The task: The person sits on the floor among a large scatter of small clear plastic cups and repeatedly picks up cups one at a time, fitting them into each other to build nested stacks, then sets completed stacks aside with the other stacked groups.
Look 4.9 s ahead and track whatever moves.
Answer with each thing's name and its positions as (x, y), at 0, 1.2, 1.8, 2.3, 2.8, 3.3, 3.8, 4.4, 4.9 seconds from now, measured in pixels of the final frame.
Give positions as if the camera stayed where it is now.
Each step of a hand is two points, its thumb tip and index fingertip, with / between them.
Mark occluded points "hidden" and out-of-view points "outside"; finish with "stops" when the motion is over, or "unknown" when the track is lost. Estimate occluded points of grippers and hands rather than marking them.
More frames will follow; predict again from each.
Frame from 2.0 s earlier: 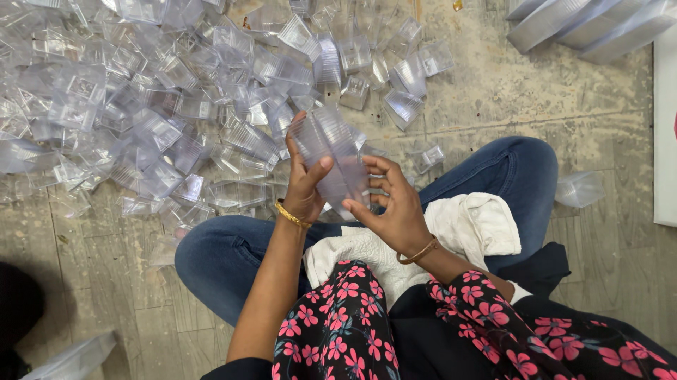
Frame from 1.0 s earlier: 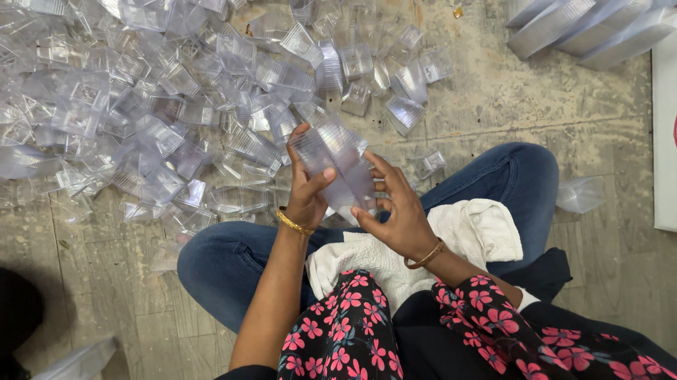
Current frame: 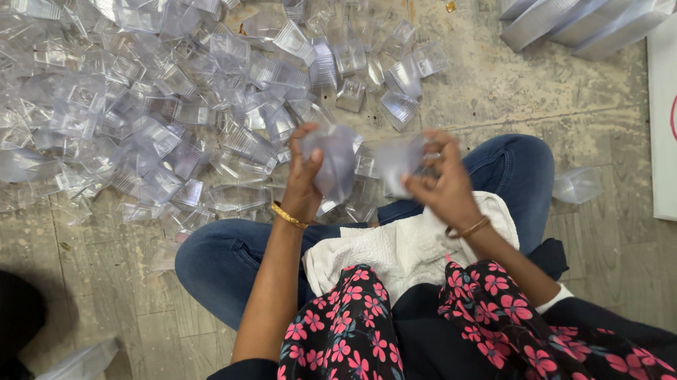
tall stack of clear plastic cups: (333, 164) (336, 172) (310, 170) (330, 194) (345, 194) (326, 180) (347, 188) (480, 90) (568, 21)
clear plastic cup: (400, 166) (416, 132) (614, 192) hidden hidden hidden hidden hidden hidden
left hand: (319, 156)/(315, 129) (303, 149)/(328, 127) (264, 152)/(284, 125) (293, 161)/(323, 147) (309, 158)/(342, 147) (280, 161)/(296, 138) (311, 158)/(333, 149) (313, 166)/(336, 156) (322, 177)/(343, 174)
right hand: (401, 181)/(423, 131) (441, 147)/(436, 148) (596, 196)/(645, 158) (495, 146)/(493, 138) (423, 145)/(431, 117) (390, 198)/(389, 165) (394, 179)/(395, 136) (475, 101)/(496, 85) (538, 3)/(555, 15)

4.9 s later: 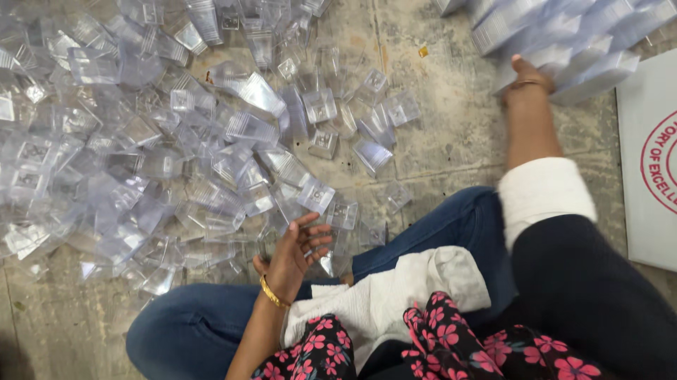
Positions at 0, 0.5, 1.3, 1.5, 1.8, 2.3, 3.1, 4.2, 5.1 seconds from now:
tall stack of clear plastic cups: (537, 65) (567, 59) (567, 59) (567, 59) (567, 59) hidden hidden hidden hidden
stack of clear plastic cups: hidden hidden hidden hidden hidden hidden (314, 235) (321, 217) (326, 204)
ribbed clear plastic cups: hidden hidden hidden hidden hidden hidden (345, 206) (340, 196) (338, 190)
left hand: (293, 224)/(317, 217) (307, 235)/(294, 220) (314, 199)/(292, 152) (295, 190)/(282, 151) (304, 168)/(295, 132) (288, 175)/(265, 141) (319, 213)/(314, 189) (323, 207)/(311, 193) (331, 213)/(318, 195)
right hand: (510, 42)/(527, 52) (460, 109)/(498, 91) (363, 212)/(369, 166) (369, 191)/(376, 155) (374, 189)/(370, 166) (362, 192)/(350, 175) (358, 212)/(355, 202) (355, 198)/(351, 191) (358, 211)/(355, 193)

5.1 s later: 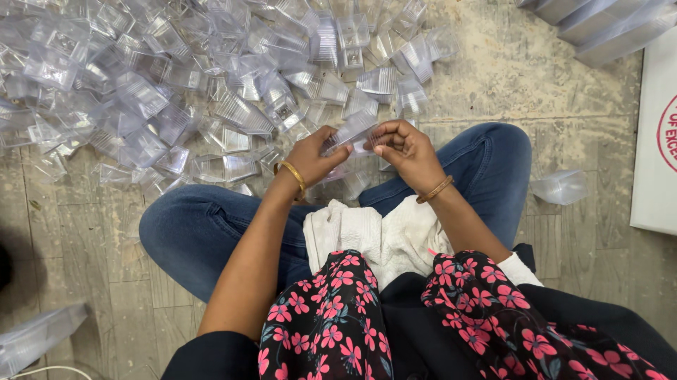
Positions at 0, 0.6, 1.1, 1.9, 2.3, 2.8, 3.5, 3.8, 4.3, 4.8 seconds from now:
stack of clear plastic cups: (347, 141) (339, 146) (336, 149) (326, 154) (327, 149) (331, 148) (328, 155) (331, 162) (332, 166) (324, 169)
ribbed clear plastic cups: (360, 129) (363, 132) (389, 122) (388, 124) (388, 124) (404, 122) hidden hidden hidden hidden
ribbed clear plastic cups: (410, 95) (410, 95) (410, 95) (410, 95) (410, 95) (410, 95) (413, 109) (417, 107) (389, 126) (548, 143)
left hand: (350, 151)/(338, 135) (350, 157)/(340, 128) (343, 161)/(331, 134) (343, 161)/(330, 124) (354, 159)/(332, 103) (352, 149)/(337, 129) (344, 138)/(328, 133) (347, 144)/(332, 135) (351, 151)/(341, 135) (337, 147)/(330, 137)
right hand: (378, 149)/(377, 132) (382, 145)/(379, 125) (407, 135)/(407, 115) (407, 137)/(406, 118) (408, 136)/(408, 117) (407, 121)/(401, 113) (431, 97)/(432, 95) (435, 99)/(434, 98) (398, 120)/(395, 117) (578, 131)/(582, 132)

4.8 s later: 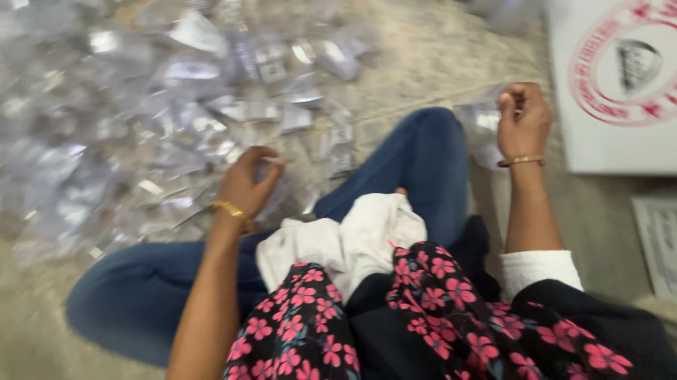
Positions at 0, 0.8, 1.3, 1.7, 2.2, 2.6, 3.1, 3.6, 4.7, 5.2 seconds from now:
stack of clear plastic cups: (273, 188) (258, 202) (285, 202) (274, 185) (278, 187) (279, 184) (279, 184) (286, 191) (265, 172) (265, 172)
ribbed clear plastic cups: (481, 114) (525, 145) (297, 179) hidden hidden hidden hidden hidden hidden hidden
short stack of ribbed clear cups: (303, 90) (303, 90) (303, 90) (303, 90) (308, 90) (317, 95) (342, 102) (294, 160) hidden hidden
short stack of clear cups: (338, 57) (338, 57) (338, 57) (338, 57) (338, 57) (338, 57) (338, 57) (338, 57) (339, 111) (340, 108)
left hand: (281, 163)/(272, 155) (265, 177)/(262, 161) (294, 189)/(294, 151) (278, 171)/(268, 140) (282, 170)/(278, 142) (282, 167)/(278, 141) (282, 165)/(278, 138) (293, 163)/(293, 139) (235, 133)/(259, 132) (240, 134)/(261, 134)
right hand: (506, 97)/(509, 97) (547, 128)/(549, 130) (301, 167)/(297, 167) (331, 136)/(325, 130) (331, 79)/(332, 75) (334, 96)/(333, 92) (356, 99)/(354, 99) (305, 159)/(302, 165) (344, 130)/(351, 108) (346, 117)/(364, 83)

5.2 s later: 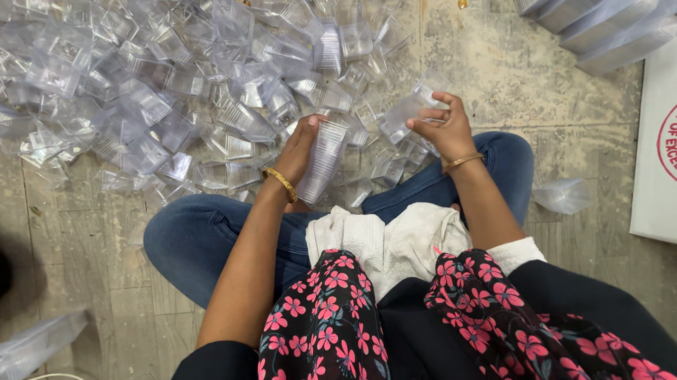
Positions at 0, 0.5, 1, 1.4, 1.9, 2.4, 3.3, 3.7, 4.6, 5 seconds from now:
stack of clear plastic cups: (323, 159) (337, 179) (333, 166) (340, 170) (332, 149) (318, 140) (436, 104) (557, 23) (551, 31) (551, 31)
short stack of clear cups: (407, 115) (358, 155) hidden hidden hidden hidden hidden hidden hidden hidden
left hand: (311, 118)/(327, 122) (348, 153)/(357, 137) (325, 130)/(342, 127) (332, 132)/(350, 124) (303, 112)/(320, 97) (284, 111)/(278, 92) (305, 123)/(316, 115) (314, 130)/(319, 123) (188, 147)/(172, 176) (241, 125)/(207, 127)
right hand: (409, 125)/(434, 96) (376, 154)/(368, 148) (401, 127)/(402, 126) (383, 147)/(373, 143) (339, 199)/(331, 166) (334, 205)/(343, 154) (460, 109)/(446, 98) (592, 17)/(567, 44) (429, 100)/(439, 85) (422, 102)/(435, 85)

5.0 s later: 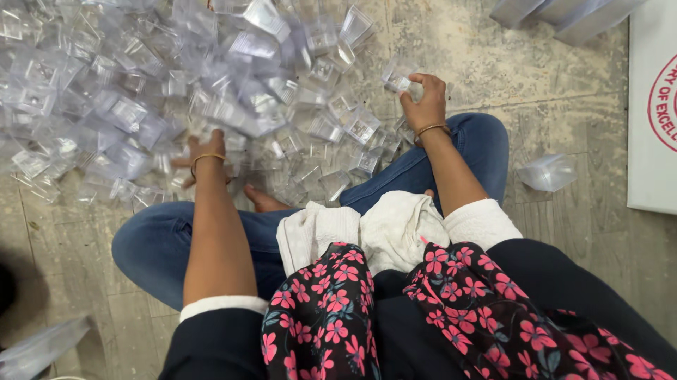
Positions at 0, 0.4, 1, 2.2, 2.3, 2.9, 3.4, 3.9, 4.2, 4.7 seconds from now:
small stack of clear plastic cups: hidden (290, 105) (311, 120) (318, 143) (321, 145) (328, 148) (334, 141) (339, 136) (340, 136) (321, 135)
clear plastic cup: (402, 80) (402, 74) (400, 71) (395, 68) stops
left hand: (222, 128)/(192, 134) (263, 123)/(236, 108) (313, 133)/(287, 108) (299, 120)/(312, 102) (297, 128)/(313, 103) (318, 135)/(321, 100) (332, 146)/(332, 111) (346, 150)/(327, 109) (343, 155)/(330, 113) (332, 146)/(310, 99)
right hand: (399, 89)/(409, 70) (402, 89)/(418, 64) (405, 92)/(419, 66) (337, 156)/(336, 114) (340, 159)/(340, 118) (343, 164)/(349, 140) (357, 147)/(351, 119) (355, 147)/(350, 128) (358, 147)/(352, 126) (421, 101)/(425, 80)

